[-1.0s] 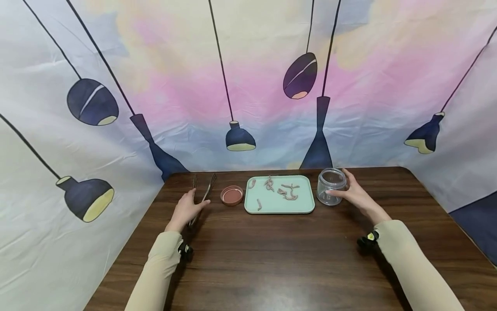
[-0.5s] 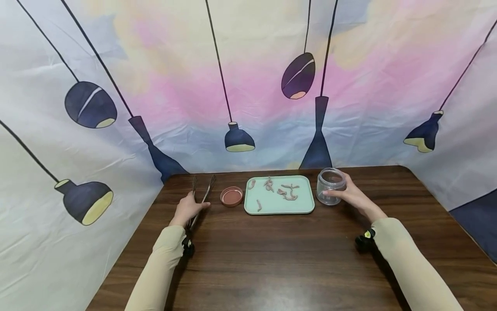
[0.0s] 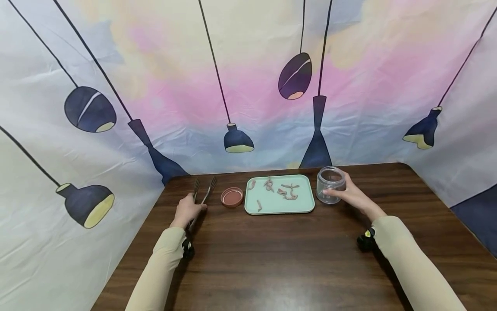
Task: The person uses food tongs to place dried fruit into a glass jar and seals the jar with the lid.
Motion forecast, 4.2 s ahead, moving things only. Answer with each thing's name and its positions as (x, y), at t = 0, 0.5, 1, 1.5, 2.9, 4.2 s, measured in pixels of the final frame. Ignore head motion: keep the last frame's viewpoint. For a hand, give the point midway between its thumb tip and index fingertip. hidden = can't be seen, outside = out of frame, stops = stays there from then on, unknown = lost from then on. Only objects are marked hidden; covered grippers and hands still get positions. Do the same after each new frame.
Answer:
metal food tongs: (201, 196) (205, 186) (226, 182) (247, 184) (257, 187) (247, 169)
left hand: (192, 201) (194, 189) (216, 186) (236, 187) (246, 198) (237, 177)

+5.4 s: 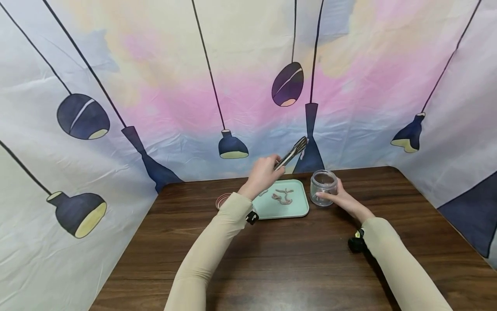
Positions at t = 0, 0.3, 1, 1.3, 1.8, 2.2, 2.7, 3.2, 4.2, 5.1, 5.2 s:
metal food tongs: (289, 156) (302, 159) (309, 174) (308, 174) (308, 172) (316, 168) (330, 170) (341, 175) (344, 180) (325, 184) (321, 185)
clear glass jar: (323, 188) (324, 189) (323, 188) (323, 188) (324, 189) (335, 195) (353, 206) (354, 208) stops
dried fruit strip: (301, 156) (316, 158) (355, 175) (355, 175) (355, 175) (355, 175) (355, 175) (355, 175) (355, 175) (341, 178) (341, 180)
left hand: (277, 165) (291, 168) (297, 183) (296, 183) (297, 181) (302, 177) (318, 176) (332, 184) (333, 189) (312, 190) (309, 190)
right hand: (322, 184) (323, 184) (323, 184) (323, 184) (324, 184) (333, 190) (349, 201) (351, 203) stops

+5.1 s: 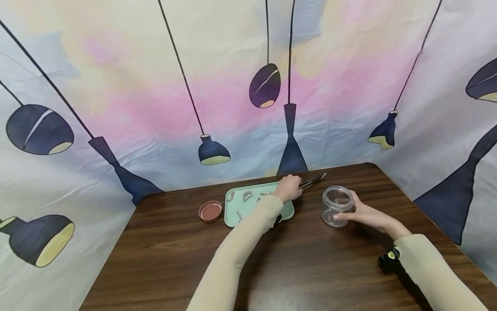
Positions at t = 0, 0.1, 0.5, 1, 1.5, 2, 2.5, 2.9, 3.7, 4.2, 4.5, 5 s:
metal food tongs: (308, 183) (305, 184) (301, 182) (304, 183) (297, 185) (287, 181) (292, 182) (291, 182) (291, 182) (292, 183) (288, 182) (266, 160)
clear glass jar: (337, 206) (337, 206) (337, 206) (337, 206) (337, 206) (337, 206) (337, 207) (333, 206) (326, 206) stops
dried fruit strip: (323, 176) (323, 178) (322, 180) (323, 181) (317, 180) (315, 179) (315, 179) (315, 179) (315, 179) (311, 177) (306, 177) (289, 147)
left hand: (296, 190) (293, 190) (290, 190) (293, 190) (287, 191) (277, 188) (282, 186) (281, 187) (283, 185) (281, 189) (276, 189) (253, 168)
right hand: (335, 203) (335, 202) (334, 202) (335, 203) (335, 202) (335, 203) (334, 203) (328, 203) (321, 203) stops

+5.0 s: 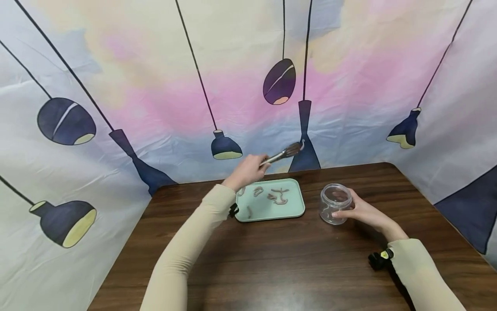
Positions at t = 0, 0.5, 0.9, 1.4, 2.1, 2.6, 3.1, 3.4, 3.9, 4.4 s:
metal food tongs: (278, 156) (263, 136) (283, 147) (307, 165) (314, 160) (317, 156) (316, 144) (308, 144) (273, 141) (242, 147)
dried fruit strip: (302, 144) (294, 124) (316, 142) (337, 169) (345, 166) (347, 162) hidden hidden hidden hidden
left hand: (265, 165) (249, 143) (265, 152) (285, 164) (291, 161) (293, 159) (291, 150) (287, 148) (255, 144) (224, 153)

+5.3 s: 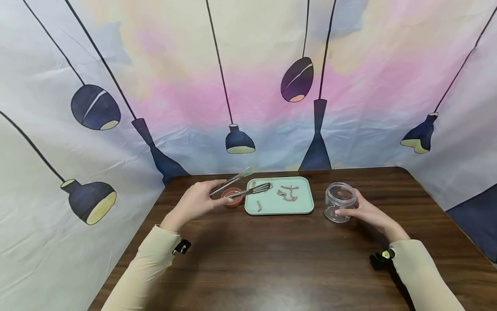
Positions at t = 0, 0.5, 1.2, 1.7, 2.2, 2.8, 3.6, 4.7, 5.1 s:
metal food tongs: (239, 187) (241, 200) (239, 206) (239, 208) (238, 207) (235, 196) (233, 173) (277, 163) (293, 168)
dried fruit strip: (260, 206) (260, 206) hidden hidden (255, 204) (253, 189) (251, 165) (298, 158) (316, 163)
left hand: (223, 190) (229, 204) (228, 211) (228, 212) (226, 212) (223, 202) (220, 180) (262, 170) (277, 172)

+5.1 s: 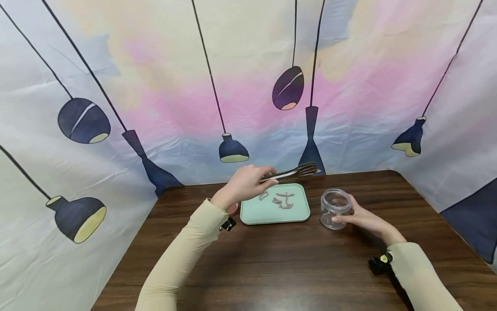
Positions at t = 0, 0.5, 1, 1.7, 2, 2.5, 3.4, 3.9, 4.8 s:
metal food tongs: (287, 175) (308, 183) (296, 190) (287, 210) (286, 208) (286, 211) (309, 187) (249, 180) (242, 195)
dried fruit strip: (310, 169) (304, 215) (304, 215) (304, 215) (304, 215) (306, 212) hidden hidden hidden
left hand: (272, 180) (292, 188) (281, 195) (273, 210) (272, 209) (273, 213) (293, 189) (238, 184) (226, 201)

